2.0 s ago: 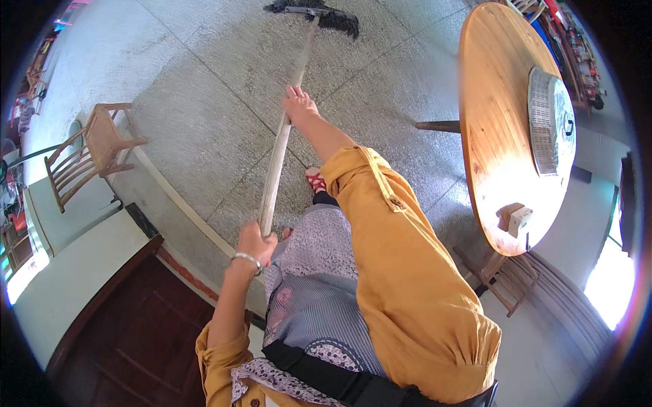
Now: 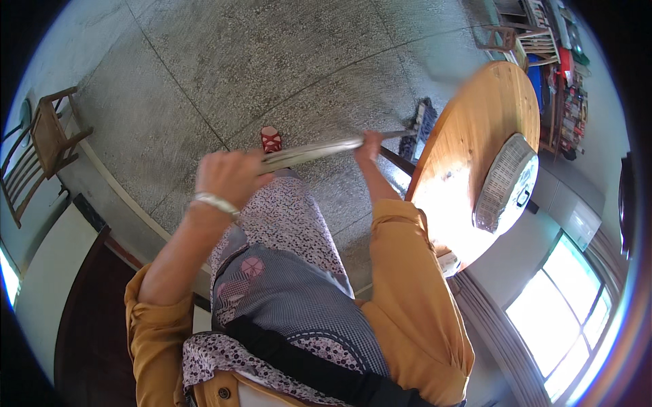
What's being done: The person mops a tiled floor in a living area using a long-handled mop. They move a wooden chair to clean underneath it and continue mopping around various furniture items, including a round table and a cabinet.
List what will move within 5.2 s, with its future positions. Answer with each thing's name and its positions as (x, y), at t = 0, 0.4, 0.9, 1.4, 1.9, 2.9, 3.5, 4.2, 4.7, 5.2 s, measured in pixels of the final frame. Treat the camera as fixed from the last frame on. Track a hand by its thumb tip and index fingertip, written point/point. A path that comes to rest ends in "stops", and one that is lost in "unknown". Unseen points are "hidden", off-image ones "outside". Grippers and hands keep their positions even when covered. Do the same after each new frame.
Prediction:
long wooden-handled mop: (351, 143) (233, 157) (176, 177) (258, 115) (230, 143) (185, 213) (237, 104) (250, 96) (269, 46) outside
left hand: (270, 181)/(253, 166) (120, 325)/(101, 313) (130, 375)/(118, 370) (153, 310)/(140, 310) (155, 378)/(141, 384) (182, 383)/(173, 393) (193, 300)/(179, 306) (193, 300)/(179, 299) (171, 276)/(162, 285) outside
right hand: (365, 133)/(366, 133) (202, 174)/(205, 173) (154, 232)/(150, 229) (221, 167)/(221, 164) (181, 245)/(180, 244) (181, 268)/(181, 268) (224, 137)/(222, 135) (238, 125)/(239, 115) (226, 101)/(229, 97) outside

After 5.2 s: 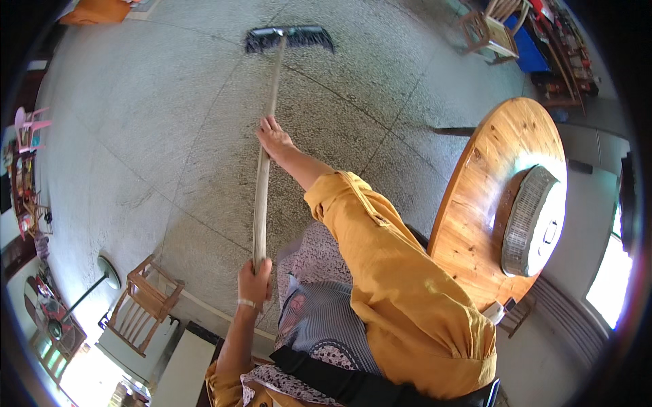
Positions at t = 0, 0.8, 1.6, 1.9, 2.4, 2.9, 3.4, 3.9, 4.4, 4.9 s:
long wooden-handled mop: (270, 117) (273, 197) (246, 1) outside (269, 49) outside outside outside outside outside
left hand: (269, 261)/(266, 272) (272, 358)/(267, 360) (256, 60)/(257, 78) (281, 38)/(280, 54) (295, 207)/(296, 224) (280, 44)/(282, 60) outside outside (347, 33)/(365, 37) outside
right hand: (268, 144)/(262, 130) (266, 248)/(268, 245) (249, 36)/(244, 31) (262, 24)/(256, 19) (276, 101)/(274, 95) (260, 24)/(258, 24) outside outside outside outside

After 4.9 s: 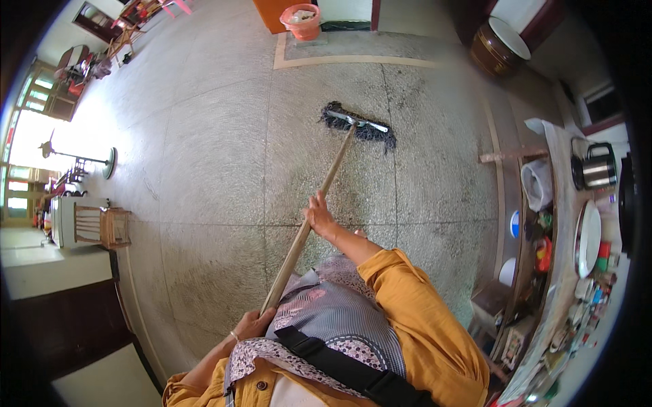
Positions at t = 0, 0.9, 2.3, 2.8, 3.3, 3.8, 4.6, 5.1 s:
long wooden-handled mop: (322, 193) (337, 85) (374, 38) (417, 106) (389, 81) (321, 32) (424, 57) (410, 63)
left hand: (271, 311)/(272, 323) (324, 140)/(323, 162) (432, 71)/(434, 87) (553, 161)/(552, 175) (526, 138)/(529, 146) (410, 35)/(422, 42) (535, 64)/(540, 70) (534, 59)/(537, 58)
right hand: (305, 215)/(306, 214) (337, 112)/(336, 113) (383, 71)/(381, 72) (455, 154)/(453, 155) (427, 107)/(426, 106) (340, 52)/(338, 52) (440, 90)/(437, 89) (453, 93)/(451, 95)

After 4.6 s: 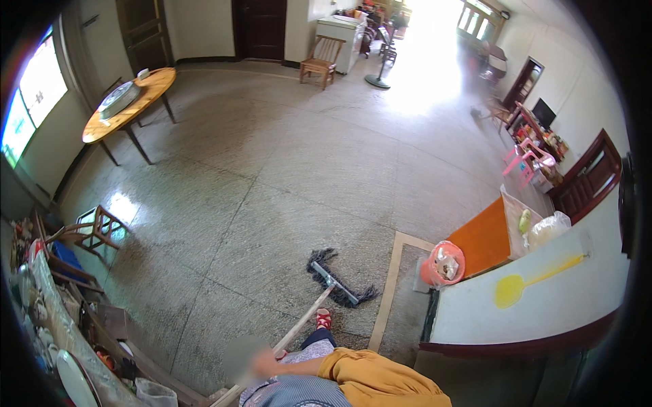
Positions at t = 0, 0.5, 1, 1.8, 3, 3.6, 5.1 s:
long wooden-handled mop: (290, 335) (298, 323) (336, 244) (288, 310) (288, 204) (274, 201) (246, 142)
left hand: outside outside (290, 317)/(288, 331) outside (254, 259)/(258, 273) (226, 269)/(227, 280) (209, 167)/(209, 178)
right hand: (266, 349)/(270, 347) (262, 365)/(261, 362) (318, 266)/(319, 261) (274, 335)/(271, 331) (282, 224)/(281, 222) (272, 229)/(270, 222) (245, 162)/(243, 158)

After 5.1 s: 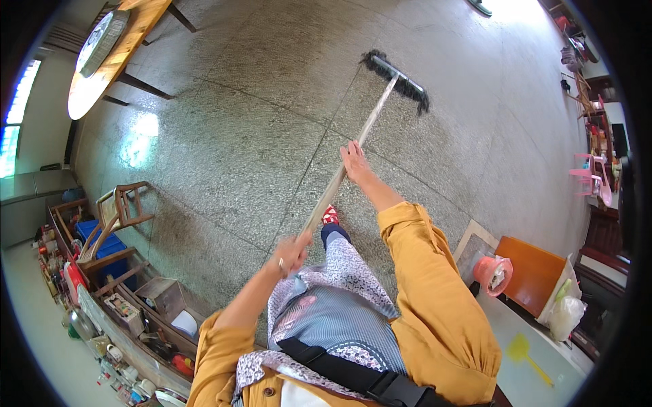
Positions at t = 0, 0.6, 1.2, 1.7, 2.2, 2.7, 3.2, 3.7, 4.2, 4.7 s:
long wooden-handled mop: (358, 144) (314, 162) (210, 231) (223, 142) (280, 28) (275, 44) (215, 103) (285, 18) outside outside
left hand: (309, 235)/(309, 247) (243, 264)/(241, 278) (147, 362)/(153, 369) (142, 263)/(146, 280) (239, 67)/(241, 82) (205, 113)/(199, 126) (96, 198)/(95, 206) (179, 62)/(168, 76) outside outside/(202, 6)
right hand: (346, 161)/(343, 151) (306, 186)/(304, 172) (196, 279)/(197, 278) (219, 176)/(222, 177) (274, 55)/(275, 48) (270, 76)/(271, 69) (181, 145)/(185, 149) (263, 44)/(266, 45) outside (293, 9)/(295, 6)

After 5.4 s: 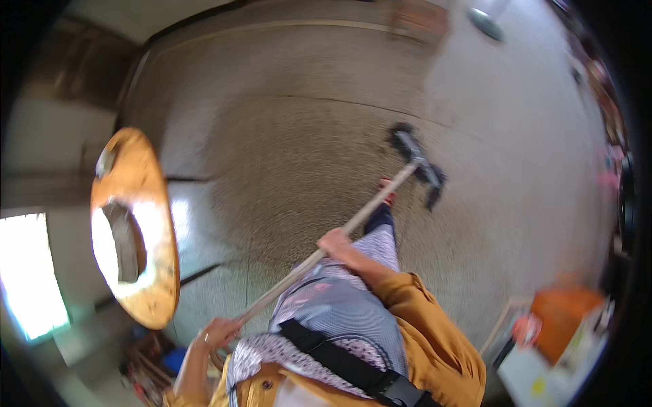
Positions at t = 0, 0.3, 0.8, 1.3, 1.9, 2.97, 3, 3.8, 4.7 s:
long wooden-handled mop: (349, 227) (413, 155) (442, 116) (355, 141) (299, 136) outside outside outside outside
left hand: (241, 321)/(238, 332) (357, 207)/(347, 230) (420, 148)/(414, 153) (236, 227)/(233, 242) (208, 256)/(207, 270) outside outside unknown
right hand: (326, 247)/(329, 247) (408, 154)/(408, 152) (437, 132)/(439, 124) (323, 170)/(325, 171) (275, 188)/(279, 189) (314, 11)/(313, 7) (314, 9)/(313, 5) outside outside

